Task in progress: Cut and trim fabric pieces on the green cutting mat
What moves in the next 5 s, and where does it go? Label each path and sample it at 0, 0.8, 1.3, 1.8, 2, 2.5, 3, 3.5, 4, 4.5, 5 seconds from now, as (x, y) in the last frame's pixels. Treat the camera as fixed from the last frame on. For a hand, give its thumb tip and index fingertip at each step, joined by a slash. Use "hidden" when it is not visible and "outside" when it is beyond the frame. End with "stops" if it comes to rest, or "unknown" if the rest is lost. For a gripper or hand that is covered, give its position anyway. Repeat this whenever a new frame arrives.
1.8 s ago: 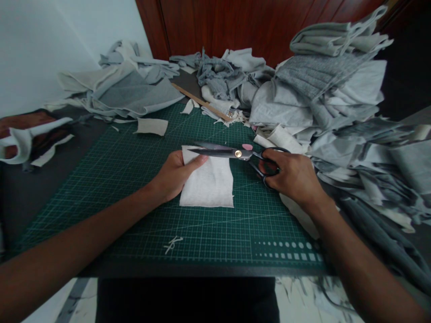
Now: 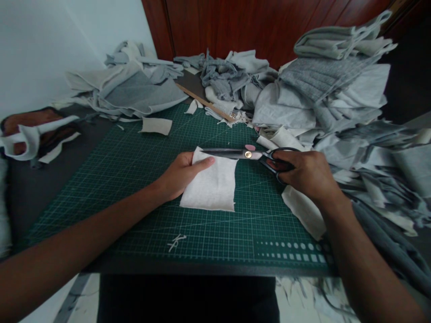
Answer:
black-handled tailor scissors: (251, 155) (261, 150) (264, 144) (250, 157) (249, 159) (246, 162) (246, 161) stops
left hand: (219, 161)/(215, 167) (217, 159)/(220, 162) (214, 152)/(217, 152) (217, 165)/(218, 160) (219, 164)/(216, 159) (218, 164)/(212, 160) (215, 165)/(212, 160) (213, 164)/(210, 159) (214, 162)/(211, 160) stops
right hand: (279, 165)/(274, 167) (292, 162)/(281, 160) (274, 167)/(275, 157) (267, 174)/(264, 163) (268, 177)/(265, 165) (265, 177)/(263, 169) (266, 177)/(266, 172) (264, 175)/(266, 174) (265, 174)/(265, 173) (264, 172)/(265, 174) (265, 170)/(266, 175)

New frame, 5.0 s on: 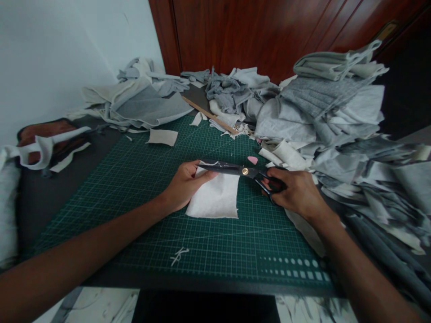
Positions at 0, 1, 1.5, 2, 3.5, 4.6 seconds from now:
black-handled tailor scissors: (247, 171) (262, 155) (279, 143) (262, 154) (256, 157) (256, 165)
white fabric square: (215, 195) (215, 193) (213, 197) (213, 196) (209, 192) (205, 193)
left hand: (221, 174)/(218, 173) (219, 168)/(219, 171) (219, 167)/(213, 172) (216, 162)/(222, 171) (203, 146)/(202, 165) (216, 170)/(193, 164)
right hand: (268, 183)/(270, 187) (266, 177)/(273, 172) (271, 170)/(270, 174) (259, 179)/(268, 174) (259, 179)/(268, 173) (265, 188)/(268, 177)

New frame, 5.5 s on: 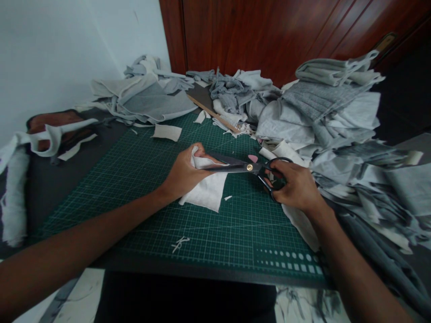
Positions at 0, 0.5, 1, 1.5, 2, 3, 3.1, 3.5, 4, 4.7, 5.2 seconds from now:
black-handled tailor scissors: (251, 168) (251, 169) (251, 168) (252, 168) (252, 167) (256, 162) stops
white fabric square: (205, 188) (205, 189) (205, 190) (205, 190) (205, 188) (206, 186) (205, 186) (202, 182) stops
left hand: (222, 169)/(197, 159) (216, 171)/(198, 160) (217, 170)/(198, 160) (217, 170)/(198, 160) (217, 171)/(197, 159) (221, 166)/(198, 159) (221, 167)/(198, 159) (217, 163)/(194, 155) stops
right hand: (268, 180)/(267, 176) (270, 180)/(268, 176) (269, 177)/(269, 177) (271, 176)/(271, 178) (276, 180)/(272, 179) (273, 175)/(274, 178) (273, 177)/(274, 179) (283, 180)/(277, 175) (283, 177)/(277, 175) (281, 179)/(273, 175) (284, 180)/(273, 175)

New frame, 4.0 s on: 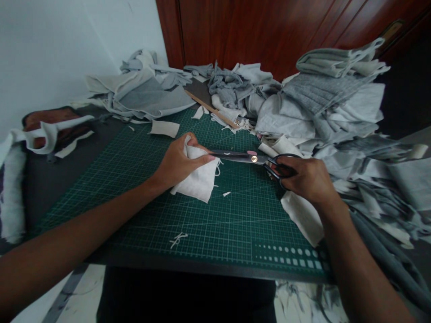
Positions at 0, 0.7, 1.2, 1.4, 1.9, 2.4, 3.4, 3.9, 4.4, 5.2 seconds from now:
black-handled tailor scissors: (256, 159) (254, 160) (255, 160) (254, 161) (259, 151) (257, 152) (259, 149) (262, 142) (256, 146) (255, 150)
white fabric square: (197, 178) (197, 178) (198, 178) (198, 179) (200, 184) (200, 190) (192, 187) (183, 149) (182, 147) (173, 137)
left hand: (212, 159)/(191, 149) (212, 157)/(191, 149) (214, 158)/(192, 150) (214, 158)/(192, 150) (214, 158)/(195, 155) (212, 161)/(203, 164) (203, 155)/(211, 142) (182, 120)/(164, 106) (164, 129)/(177, 116) (151, 121)/(154, 122)
right hand: (282, 173)/(276, 171) (281, 174)/(272, 171) (283, 175)/(272, 170) (282, 175)/(271, 169) (278, 167)/(274, 166) (277, 164)/(273, 159) (277, 164)/(274, 157) (278, 162)/(276, 153) (274, 162)/(270, 154) (272, 163)/(268, 156)

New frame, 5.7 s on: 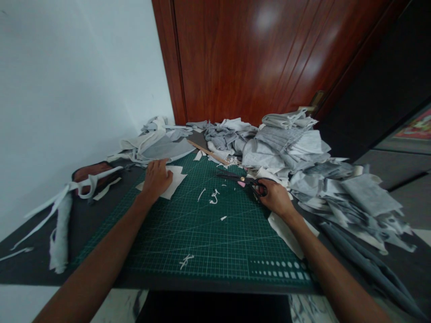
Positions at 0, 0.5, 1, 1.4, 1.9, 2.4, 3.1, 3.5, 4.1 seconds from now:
black-handled tailor scissors: (244, 179) (239, 186) (237, 187) (237, 188) (237, 189) (238, 191) (237, 192) (242, 187) (241, 179)
left hand: (169, 170)/(168, 160) (173, 172)/(176, 161) (178, 173)/(185, 166) (178, 173)/(185, 166) (186, 158)/(185, 158) (186, 158)/(185, 159) (186, 157)/(184, 162) stops
right hand: (260, 191)/(255, 184) (255, 194)/(250, 192) (254, 195)/(250, 196) (254, 196)/(249, 196) (255, 196)/(251, 197) (255, 195)/(250, 195) (254, 196)/(250, 195) (254, 196)/(253, 192) (253, 200)/(252, 192)

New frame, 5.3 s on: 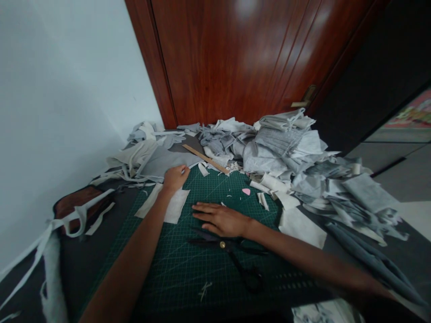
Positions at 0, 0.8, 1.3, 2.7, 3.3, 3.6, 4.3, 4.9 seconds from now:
large light grey fabric piece: (168, 161) (166, 161) (168, 162) (168, 154) (202, 160) (209, 145) (193, 148) (216, 147)
left hand: (187, 168)/(187, 174) (188, 167)/(188, 173) (187, 167)/(188, 174) (155, 133)/(159, 142) (203, 132)/(197, 139) (206, 128)/(192, 134) (124, 104)/(118, 103) (148, 125)/(149, 125)
right hand: (203, 228)/(192, 218) (215, 221)/(210, 215) (228, 191)/(224, 192) (224, 194)/(214, 188) (213, 176)/(211, 166) (214, 178)/(214, 167) (257, 146)/(269, 153) (283, 138)/(298, 143)

